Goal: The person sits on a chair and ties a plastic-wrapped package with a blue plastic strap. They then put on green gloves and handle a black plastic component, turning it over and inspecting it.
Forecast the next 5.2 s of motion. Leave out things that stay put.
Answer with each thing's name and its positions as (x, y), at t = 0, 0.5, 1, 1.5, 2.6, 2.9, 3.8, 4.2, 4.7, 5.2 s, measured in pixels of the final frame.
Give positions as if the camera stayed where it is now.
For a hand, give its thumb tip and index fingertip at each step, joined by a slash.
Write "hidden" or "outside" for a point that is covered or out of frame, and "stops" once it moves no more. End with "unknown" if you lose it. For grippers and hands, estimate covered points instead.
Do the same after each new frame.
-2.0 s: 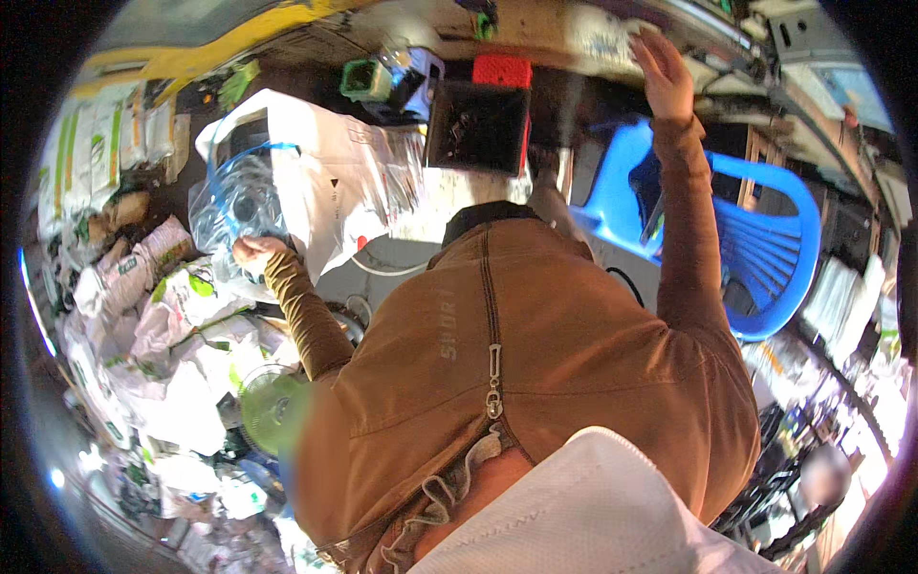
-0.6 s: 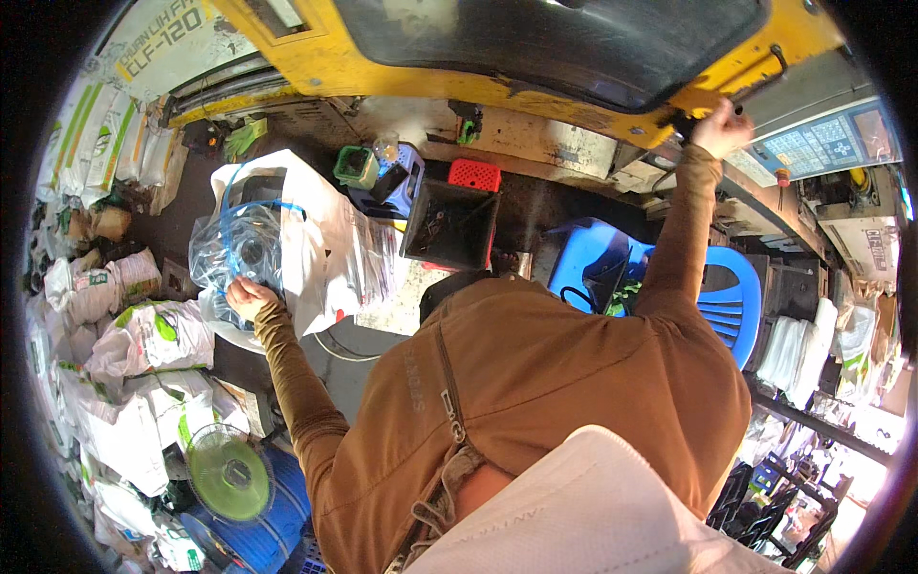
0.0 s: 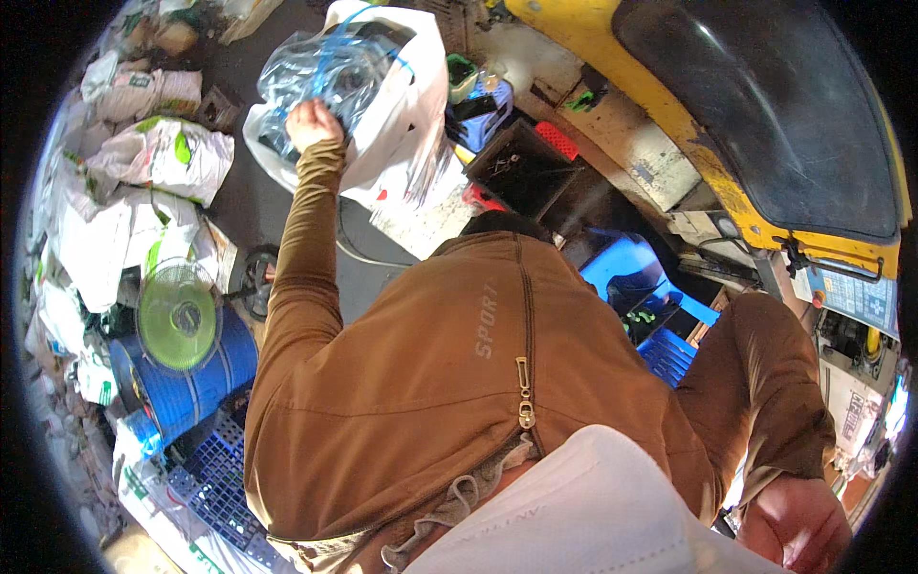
blue plastic strap: (351, 43) (351, 43) (351, 43) (351, 43) (351, 43) (339, 99) (467, 49) (393, 123) (378, 137) (386, 131)
clear plastic-wrapped package of black parts: (321, 86) (326, 79) (325, 85) (315, 93) (302, 122) (304, 133) (313, 138) (333, 123) (335, 137) (351, 128)
white woven sack: (394, 122) (394, 122) (394, 122) (394, 122) (394, 122) (394, 122) (394, 122) (394, 122) (402, 115) (417, 106)
left hand: (319, 101)/(317, 107) (323, 100)/(323, 109) (317, 103)/(317, 111) (324, 115)/(324, 123) (314, 131)/(321, 142) (319, 130)/(320, 139) (313, 117)/(311, 121) (317, 118)/(317, 125) (326, 115)/(324, 121) (330, 115)/(326, 117)

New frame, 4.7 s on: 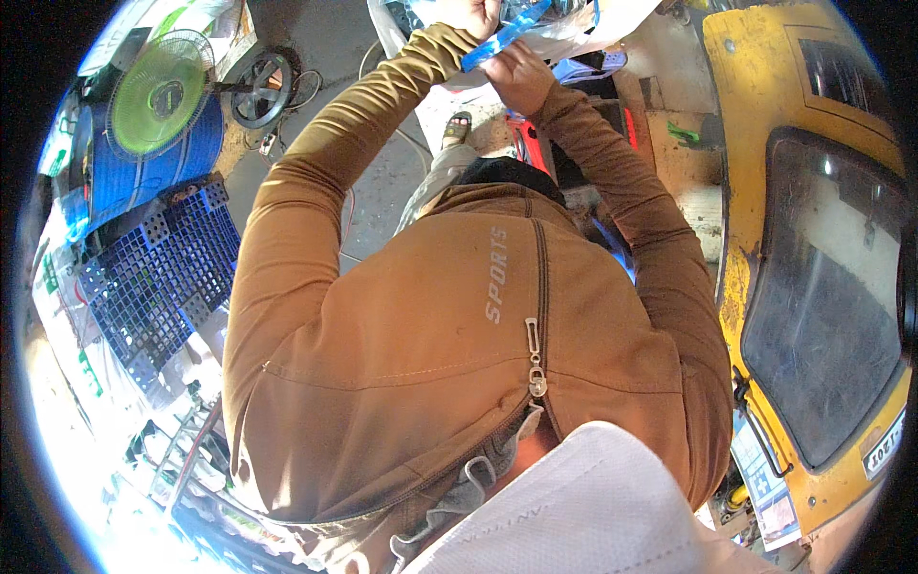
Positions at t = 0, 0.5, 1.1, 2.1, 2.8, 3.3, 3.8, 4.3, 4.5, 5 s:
blue plastic strap: (505, 34) (511, 33) (560, 130) (525, 31) (500, 18) (502, 24) (513, 16) (519, 44) (547, 91) (631, 121)
clear plastic-wrapped package of black parts: (480, 11) (504, 16) (510, 42) (491, 17) outside (483, 7) (502, 3) outside (508, 0) outside
white woven sack: (552, 40) (567, 42) (499, 72) (504, 76) (490, 70) (480, 72) (493, 63) stops
left hand: outside outside outside outside outside outside outside outside outside (560, 81)/(585, 58)
right hand: (487, 76)/(474, 63) (518, 70)/(514, 61) (544, 92)/(548, 75) (555, 63)/(553, 61) (535, 67)/(530, 64) (536, 78)/(521, 69) (532, 72)/(507, 53) (556, 97)/(543, 85) (569, 87)/(569, 80) (696, 206)/(677, 188)

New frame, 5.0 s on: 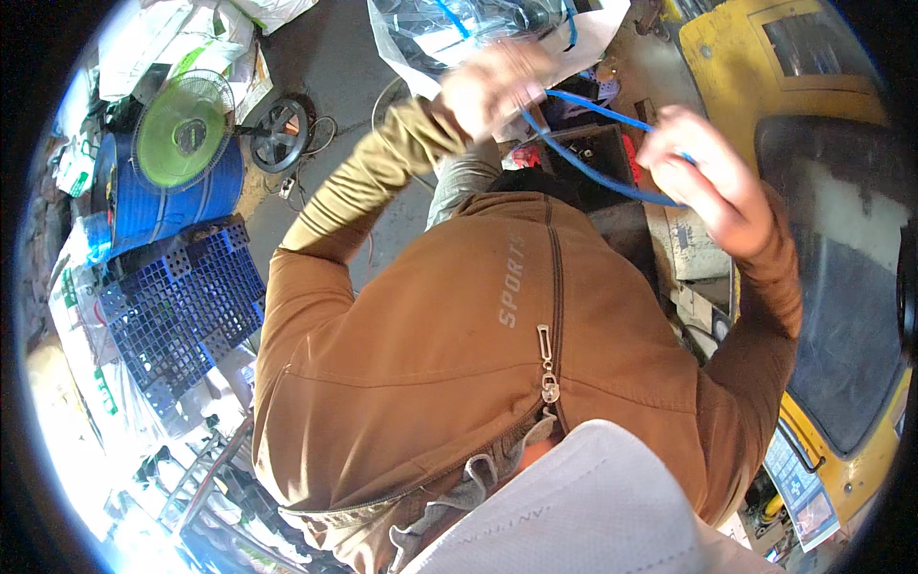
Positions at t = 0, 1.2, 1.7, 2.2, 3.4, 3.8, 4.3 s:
blue plastic strap: (602, 115) outside outside outside outside outside (619, 53)
white woven sack: (552, 60) outside outside outside stops
left hand: (541, 94)/(559, 70) outside outside/(454, 9) outside outside outside outside
right hand: (667, 169)/(646, 157) outside outside outside outside/(477, 6) (488, 7)/(489, 12) outside

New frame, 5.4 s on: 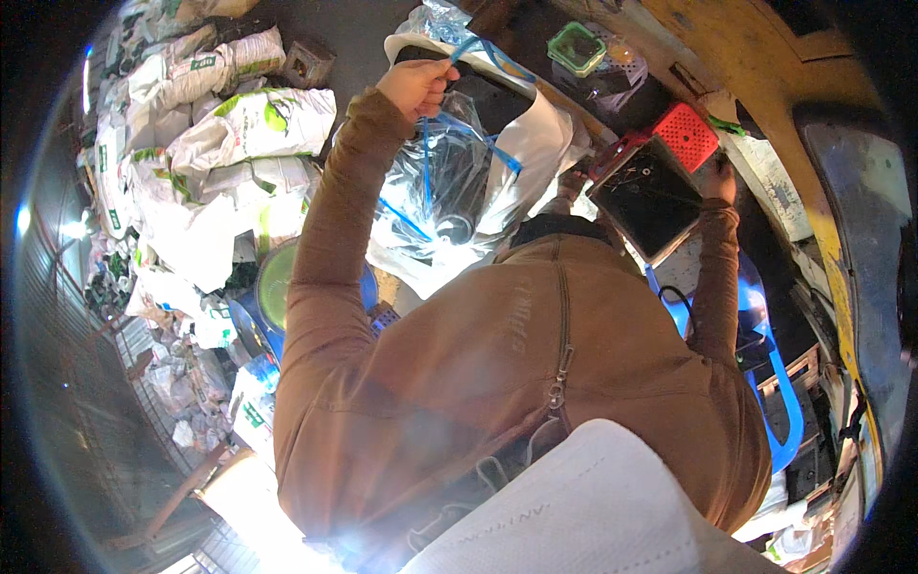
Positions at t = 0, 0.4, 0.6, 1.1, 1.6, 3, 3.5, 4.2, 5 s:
blue plastic strap: (480, 46) (462, 34) (454, 29) (448, 33) (447, 32) (479, 21) (377, 37) (487, 85) (484, 71)
clear plastic-wrapped package of black parts: (442, 179) (442, 179) (442, 179) (442, 179) (442, 179) (442, 179) (442, 179) (426, 170) (420, 163)
white woven sack: (534, 143) (538, 137) (536, 123) (524, 119) (525, 130) (494, 127) (494, 127) (493, 108) (531, 102)
left hand: (447, 55)/(452, 73) (481, 55)/(474, 74) (469, 65)/(459, 74) (465, 71)/(456, 80) (466, 68)/(457, 77) (358, 48)/(385, 57) (369, 91)/(396, 89) (444, 103)/(446, 94) (446, 100)/(443, 93)
right hand: (708, 152)/(714, 151) (539, 59)/(531, 46) (512, 57)/(499, 52) (498, 67)/(488, 65) (501, 84)/(492, 81) outside (376, 5)/(401, 6) (464, 56)/(452, 55) (522, 53)/(499, 56)

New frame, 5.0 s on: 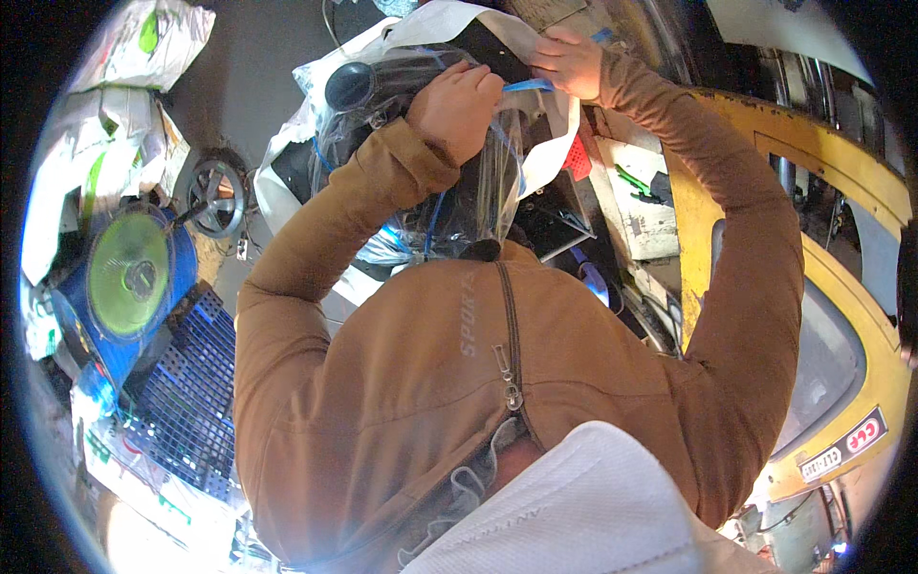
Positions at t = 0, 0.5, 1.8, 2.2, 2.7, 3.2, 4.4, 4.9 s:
blue plastic strap: (528, 86) (516, 81) (528, 91) (530, 86) (534, 88) (531, 92) (518, 90) (485, 28)
right hand: (555, 82)/(532, 72) (551, 80)/(529, 70) (550, 71)/(534, 55) (540, 77)/(532, 66) (525, 86)/(515, 75) (539, 72)/(519, 72) (532, 85)/(521, 57) (525, 89)/(525, 67)

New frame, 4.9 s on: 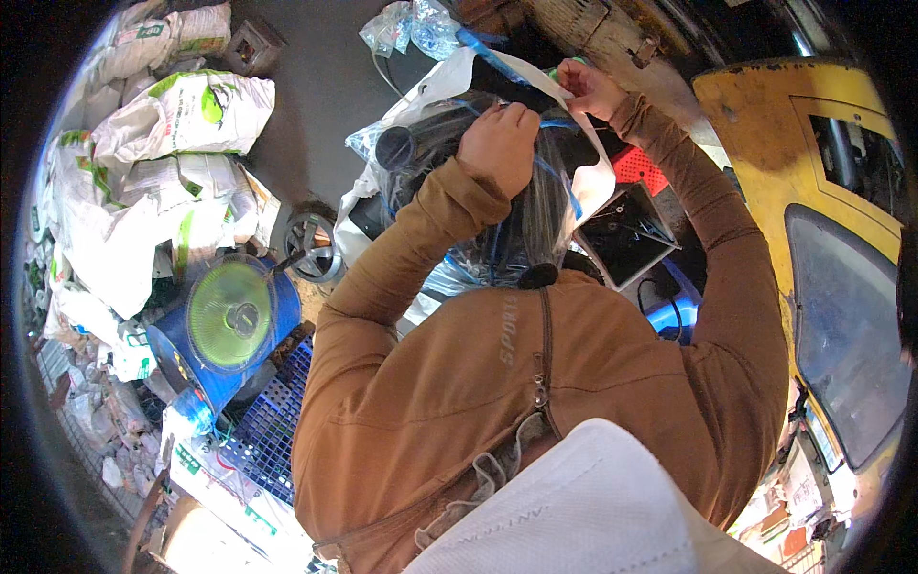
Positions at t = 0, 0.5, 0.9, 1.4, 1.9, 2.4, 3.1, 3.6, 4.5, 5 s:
blue plastic strap: (499, 65) (497, 61) (501, 52) (497, 49) (515, 59) (516, 68) (512, 50) (497, 51) (569, 90) (619, 45)
white woven sack: (591, 158) (593, 157) (593, 166) (594, 170) (601, 164) (602, 163) (599, 165) (597, 169) (597, 183) (597, 183)
left hand: (527, 137)/(530, 128) (525, 139)/(530, 127) (525, 138)/(531, 124) (527, 136)/(530, 123) (528, 139)/(532, 126) (531, 141)/(534, 128) (534, 146)/(541, 126) (528, 145)/(532, 127) (544, 121)/(537, 118) (595, 55)/(577, 69)
right hand: (568, 110)/(561, 88) (582, 100)/(571, 83) (573, 99)/(577, 83) (569, 99)/(564, 106) (573, 92)/(559, 102) (585, 97)/(567, 99) (577, 107)/(567, 102) (593, 85)/(582, 87) (599, 64)/(580, 70) (659, 71)/(631, 63)

